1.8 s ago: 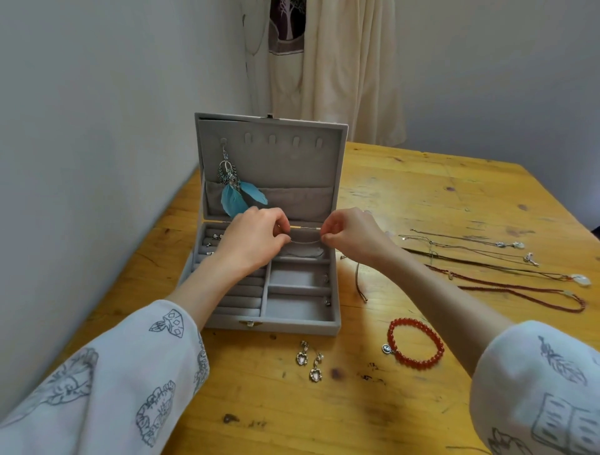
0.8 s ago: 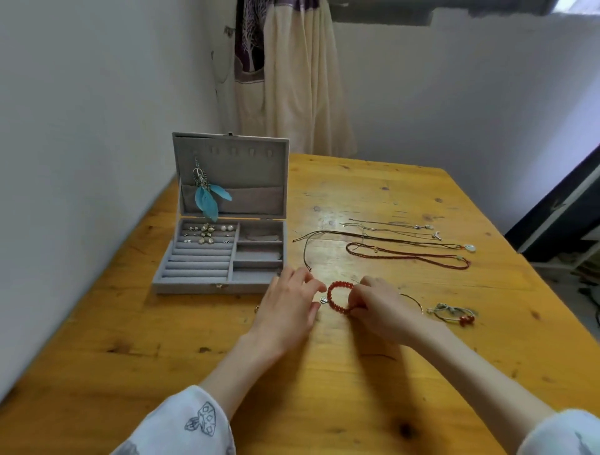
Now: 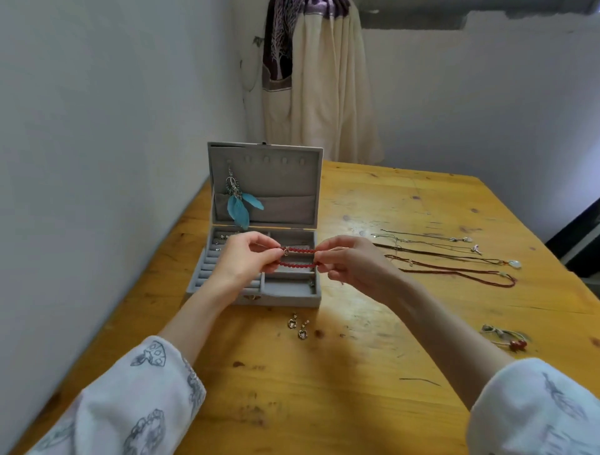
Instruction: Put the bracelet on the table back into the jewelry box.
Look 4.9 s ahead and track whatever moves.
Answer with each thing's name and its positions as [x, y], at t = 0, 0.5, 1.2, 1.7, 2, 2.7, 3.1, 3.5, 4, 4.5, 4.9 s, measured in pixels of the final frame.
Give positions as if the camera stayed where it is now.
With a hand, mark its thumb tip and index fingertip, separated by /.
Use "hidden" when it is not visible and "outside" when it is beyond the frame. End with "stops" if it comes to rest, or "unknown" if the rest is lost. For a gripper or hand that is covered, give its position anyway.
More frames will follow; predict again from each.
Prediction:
thin dark cord bracelet: [449, 323] [449, 323] [449, 323] [428, 319] [394, 318] [307, 294] [298, 284] [288, 282] [290, 287] stops
green cord bracelet with red beads: [506, 338] [506, 338] [506, 338] [506, 338] [506, 338] [506, 338] [506, 338] [506, 338] [506, 338] [491, 337] [422, 341]
left hand: [280, 250]/[281, 246] [280, 253]/[280, 248] [337, 277]/[342, 264] [388, 352]/[392, 323] [388, 354]/[389, 313] [288, 283]/[289, 274] [277, 270]/[279, 266] [271, 271]/[268, 264] [362, 322]/[368, 306] [412, 363]/[415, 331] [419, 346]/[384, 298]
right hand: [314, 257]/[313, 253] [308, 253]/[303, 254] [376, 286]/[369, 279] [424, 327]/[432, 326] [401, 314]/[398, 317] [325, 265]/[326, 272] [324, 270]/[317, 278] [306, 275]/[305, 276] [409, 302]/[400, 298] [502, 338]/[499, 334] [422, 319]/[416, 325]

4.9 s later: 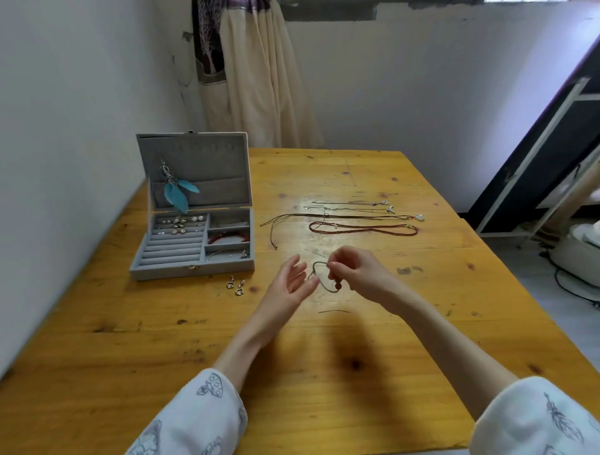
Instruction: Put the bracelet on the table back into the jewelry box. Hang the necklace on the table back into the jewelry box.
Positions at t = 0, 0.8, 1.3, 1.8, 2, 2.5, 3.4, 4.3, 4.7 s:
green cord bracelet with red beads: [327, 276] [227, 247] [229, 233] [228, 251] stops
silver chain necklace with small pendant: [352, 203] [352, 203] [352, 203] [352, 203] [352, 203] [352, 203] [344, 204] [276, 193] [241, 181]
left hand: [324, 280]/[304, 252] [220, 244]/[219, 240] [221, 225]/[220, 223] [220, 240]/[217, 239] [220, 243]/[216, 241] [248, 234]/[250, 224] [310, 224]/[312, 220] [280, 195]/[282, 188] [243, 181]/[246, 184]
right hand: [328, 261]/[325, 266] [243, 247]/[241, 247] [245, 227]/[242, 231] [241, 244]/[240, 249] [238, 247]/[238, 251] [275, 232]/[272, 236] [350, 198]/[347, 202] [271, 177]/[273, 185] [237, 174]/[238, 179]

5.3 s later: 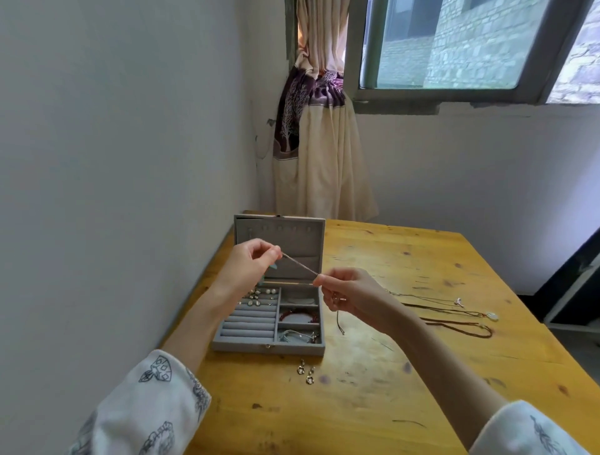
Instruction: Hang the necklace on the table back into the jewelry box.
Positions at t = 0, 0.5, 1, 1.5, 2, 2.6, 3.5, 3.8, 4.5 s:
silver chain necklace with small pendant: [302, 265] [308, 232] [312, 227] [308, 234] [304, 237] [306, 240] stops
silver necklace with whale-tail pendant: [427, 299] [427, 299] [427, 299] [427, 299] [427, 299] [427, 299] [427, 299] [427, 299] [408, 284]
left hand: [279, 248]/[285, 254] [301, 228]/[292, 231] [304, 221]/[293, 225] [299, 238]/[293, 242] [287, 255]/[287, 251] [295, 268]/[296, 265] [301, 268]/[307, 259] [353, 287]/[360, 278] [362, 298]/[366, 279]
right hand: [314, 281]/[311, 290] [315, 230]/[319, 237] [319, 228]/[321, 235] [315, 236]/[316, 244] [310, 239]/[312, 244] [312, 237]/[312, 252] [327, 241]/[324, 244] [395, 280]/[391, 280] [409, 278]/[407, 281]

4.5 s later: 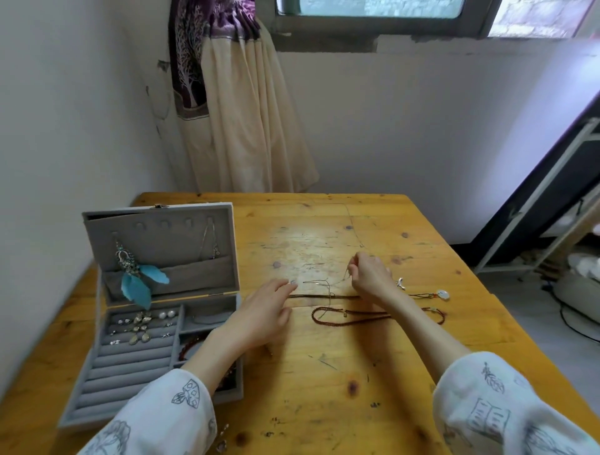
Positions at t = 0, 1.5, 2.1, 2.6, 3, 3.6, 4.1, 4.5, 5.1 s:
silver necklace with whale-tail pendant: [349, 275] [83, 397] [165, 237] [180, 217] [182, 228] [181, 234] [188, 241] stops
left hand: [293, 302]/[298, 274] [129, 281]/[125, 304] [170, 232]/[146, 247] [173, 224]/[166, 235] [169, 243]/[160, 245] [170, 258]/[170, 249] [175, 270]/[169, 275] [167, 262]/[184, 244] [287, 319]/[298, 299]
right hand: [351, 263]/[349, 266] [202, 337]/[199, 354] [196, 234]/[210, 249] [205, 211]/[214, 234] [198, 234]/[202, 236] [207, 238]/[193, 227] [214, 244]/[196, 237] [231, 257]/[213, 254] [354, 294]/[347, 291]

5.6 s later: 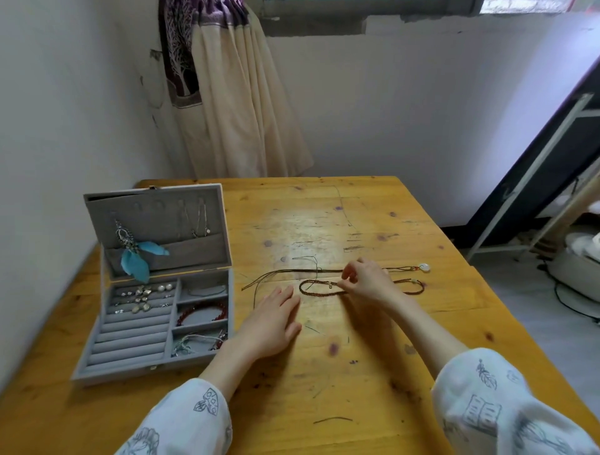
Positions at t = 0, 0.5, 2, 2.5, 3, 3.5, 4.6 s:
brown cord necklace with white pendant: [333, 271] [351, 240] [134, 224] [147, 221] [148, 197] [156, 207] [160, 221]
left hand: [303, 319]/[303, 284] [302, 315]/[303, 289] [129, 209]/[136, 215] [147, 224]/[151, 213] [143, 198]/[138, 204] [149, 220]/[144, 223] [162, 258]/[159, 240]
right hand: [337, 279]/[343, 275] [355, 237]/[357, 238] [168, 226]/[169, 249] [166, 218]/[182, 225] [164, 192]/[179, 213] [173, 200]/[185, 219] [176, 219]/[180, 226]

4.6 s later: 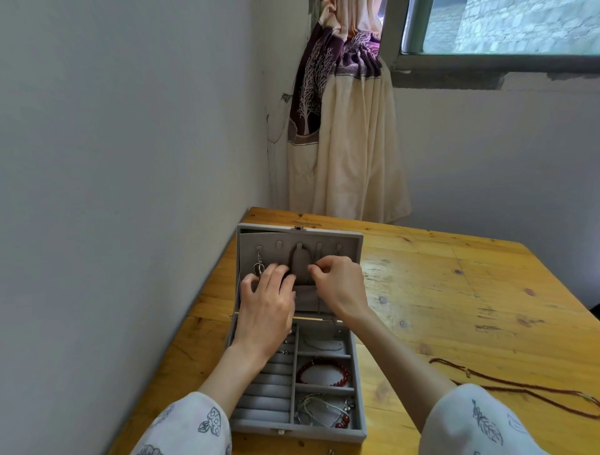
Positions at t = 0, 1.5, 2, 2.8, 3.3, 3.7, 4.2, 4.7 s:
red-brown braided cord necklace: [516, 387] [516, 387] [516, 387] [516, 387] [516, 387] [530, 398] [545, 436] outside
left hand: [287, 299]/[288, 280] [273, 312]/[291, 285] [275, 305]/[295, 282] [272, 325]/[291, 293] [374, 381]/[389, 341] [439, 452]/[446, 398] outside/[444, 409] outside
right hand: [311, 262]/[310, 268] [298, 302]/[294, 310] [303, 279]/[301, 281] [306, 269]/[314, 269] [414, 346]/[409, 335] [488, 398]/[474, 367] outside outside

